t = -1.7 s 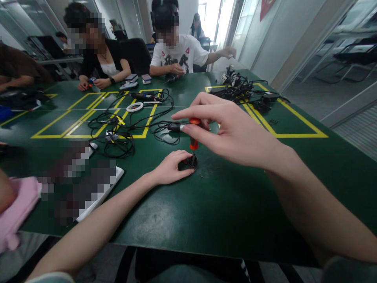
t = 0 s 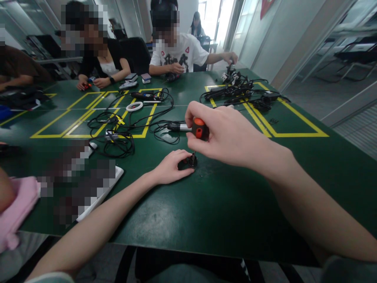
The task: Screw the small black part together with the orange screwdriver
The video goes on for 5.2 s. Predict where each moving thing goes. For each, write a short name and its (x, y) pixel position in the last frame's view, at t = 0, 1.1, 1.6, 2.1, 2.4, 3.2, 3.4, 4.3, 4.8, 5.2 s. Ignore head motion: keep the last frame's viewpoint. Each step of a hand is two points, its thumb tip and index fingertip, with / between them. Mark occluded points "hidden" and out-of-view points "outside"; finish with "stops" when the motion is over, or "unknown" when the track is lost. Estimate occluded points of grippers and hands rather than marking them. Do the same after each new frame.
right hand: (191, 135)/(186, 128) (192, 133)/(185, 125) (192, 135)/(187, 127) (191, 133)/(188, 127) (186, 131)/(190, 131) (184, 134)/(192, 134) (188, 133)/(191, 133) (184, 131)/(191, 132) stops

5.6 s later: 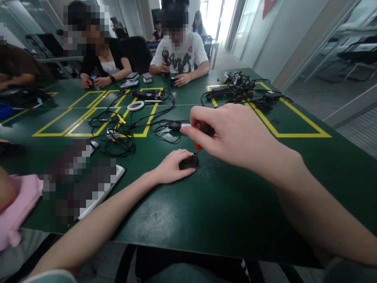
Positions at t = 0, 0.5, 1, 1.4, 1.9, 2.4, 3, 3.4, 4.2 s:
right hand: (185, 128)/(194, 131) (189, 129)/(190, 129) (191, 132)/(189, 128) (192, 131)/(190, 126) (185, 129)/(189, 128) (184, 129)/(192, 131) (189, 130)/(191, 129) (189, 133)/(190, 126) (184, 129)/(190, 126)

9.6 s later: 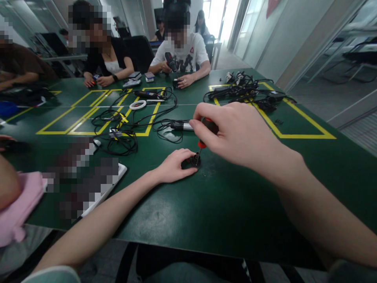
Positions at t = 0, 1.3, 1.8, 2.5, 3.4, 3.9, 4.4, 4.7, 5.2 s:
right hand: (192, 123)/(196, 128) (186, 125)/(190, 122) (191, 112)/(196, 135) (194, 94)/(209, 129) (190, 107)/(201, 126) (194, 111)/(205, 123) (195, 103)/(200, 125) (194, 109)/(202, 124) (197, 91)/(202, 131)

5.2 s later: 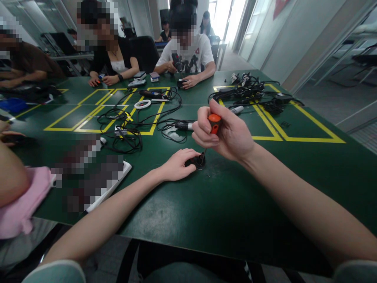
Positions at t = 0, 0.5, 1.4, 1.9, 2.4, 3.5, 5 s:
left hand: (194, 166)/(203, 162) (196, 157)/(202, 161) (197, 156)/(200, 161) (197, 155)/(201, 161) (192, 164)/(201, 160) (201, 171)/(201, 163) (200, 170)/(203, 162)
right hand: (206, 90)/(209, 131) (207, 96)/(209, 128) (201, 105)/(207, 128) (203, 106)/(208, 126) (205, 102)/(209, 126) (205, 108)/(210, 125) (211, 90)/(207, 131)

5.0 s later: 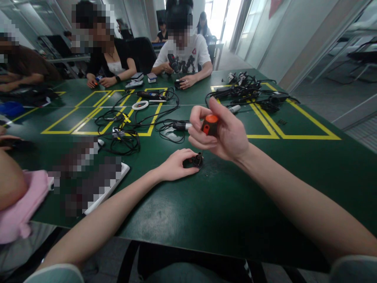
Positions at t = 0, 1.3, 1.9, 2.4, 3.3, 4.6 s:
orange and black screwdriver: (208, 133) (206, 133) (205, 133) (206, 133) (211, 132) (201, 161)
small black part: (193, 161) (194, 161) (194, 161) (194, 162) (195, 160) (189, 169)
left hand: (199, 170)/(201, 161) (199, 170)/(201, 162) (199, 171)/(201, 161) (199, 170)/(201, 163) (201, 169)/(194, 168) (192, 164)/(185, 174)
right hand: (205, 91)/(202, 131) (201, 93)/(203, 130) (196, 97)/(200, 131) (200, 97)/(203, 129) (195, 107)/(211, 128) (195, 171)/(195, 169)

